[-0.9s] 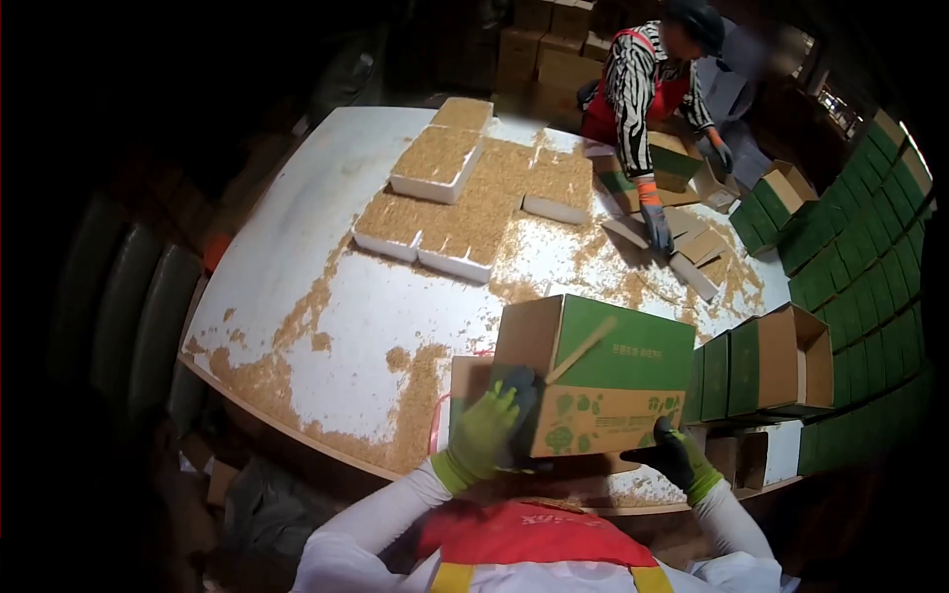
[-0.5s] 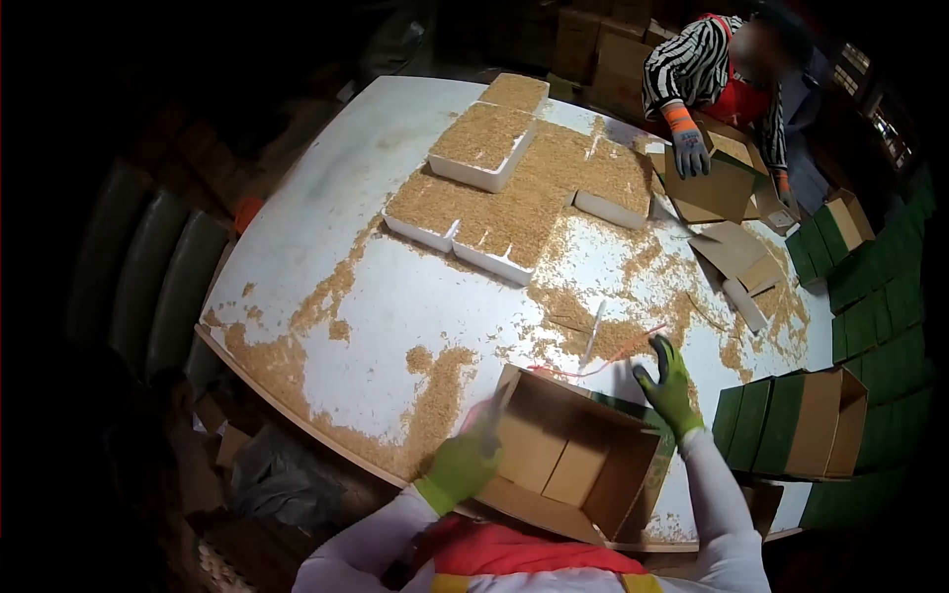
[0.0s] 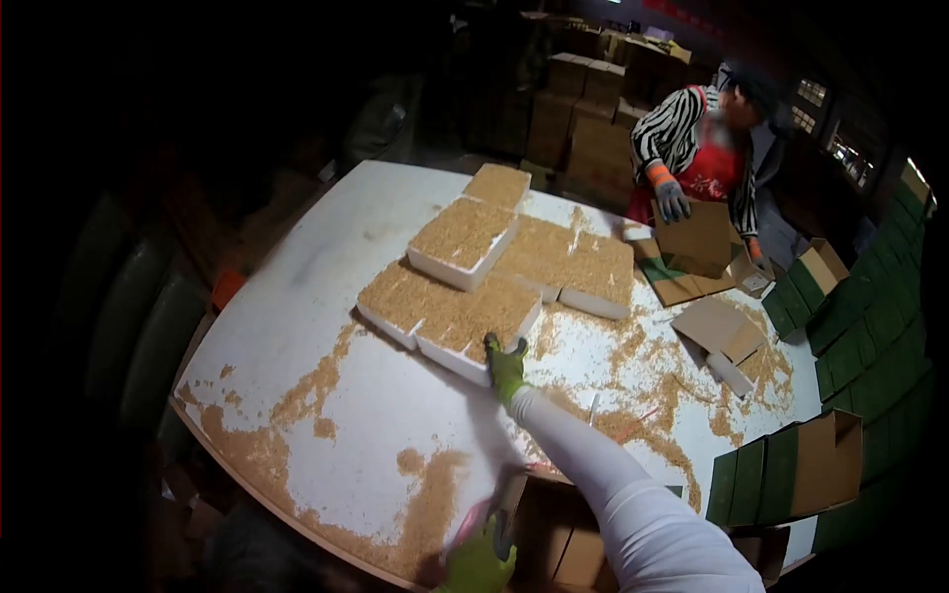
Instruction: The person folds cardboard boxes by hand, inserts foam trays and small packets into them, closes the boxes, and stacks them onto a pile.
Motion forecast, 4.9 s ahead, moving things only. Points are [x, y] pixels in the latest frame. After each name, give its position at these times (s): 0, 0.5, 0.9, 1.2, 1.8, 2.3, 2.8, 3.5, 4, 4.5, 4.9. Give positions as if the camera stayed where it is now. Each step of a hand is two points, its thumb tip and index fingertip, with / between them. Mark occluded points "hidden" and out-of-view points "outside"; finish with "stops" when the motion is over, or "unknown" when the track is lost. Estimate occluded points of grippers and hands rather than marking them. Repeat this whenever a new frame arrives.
green and brown cardboard box: [560, 537] [580, 543] [545, 529] [541, 512] [583, 541] stops
white foam tray of sawdust: [480, 323] [622, 424] [657, 589] [631, 587] [576, 544] [586, 545] stops
brown cardboard sheet: [738, 339] [738, 339] [738, 339] [738, 339] [738, 339] [738, 339] [738, 339] [737, 335] [720, 469] [725, 463] [669, 435]
brown cardboard sheet: [707, 323] [707, 323] [707, 323] [707, 323] [707, 323] [707, 323] [707, 323] [704, 316] [618, 354] stops
left hand: [514, 544]/[500, 511] [512, 536]/[497, 510] [514, 528]/[508, 502] [512, 523]/[506, 504] [511, 537]/[502, 522] [539, 563]/[554, 520] [572, 557]/[571, 524] [631, 515]/[638, 493] [690, 468]/[704, 461] [691, 483]/[704, 463] [608, 479]/[599, 453]
right hand: [488, 336]/[523, 339] [677, 435]/[673, 407] [713, 557]/[700, 515] [695, 565]/[678, 526] [616, 522]/[615, 503] [581, 563]/[565, 534] [725, 374]/[729, 366] [729, 358]/[726, 350] [730, 530]/[738, 509] [752, 545]/[758, 544] [785, 552]/[786, 550]

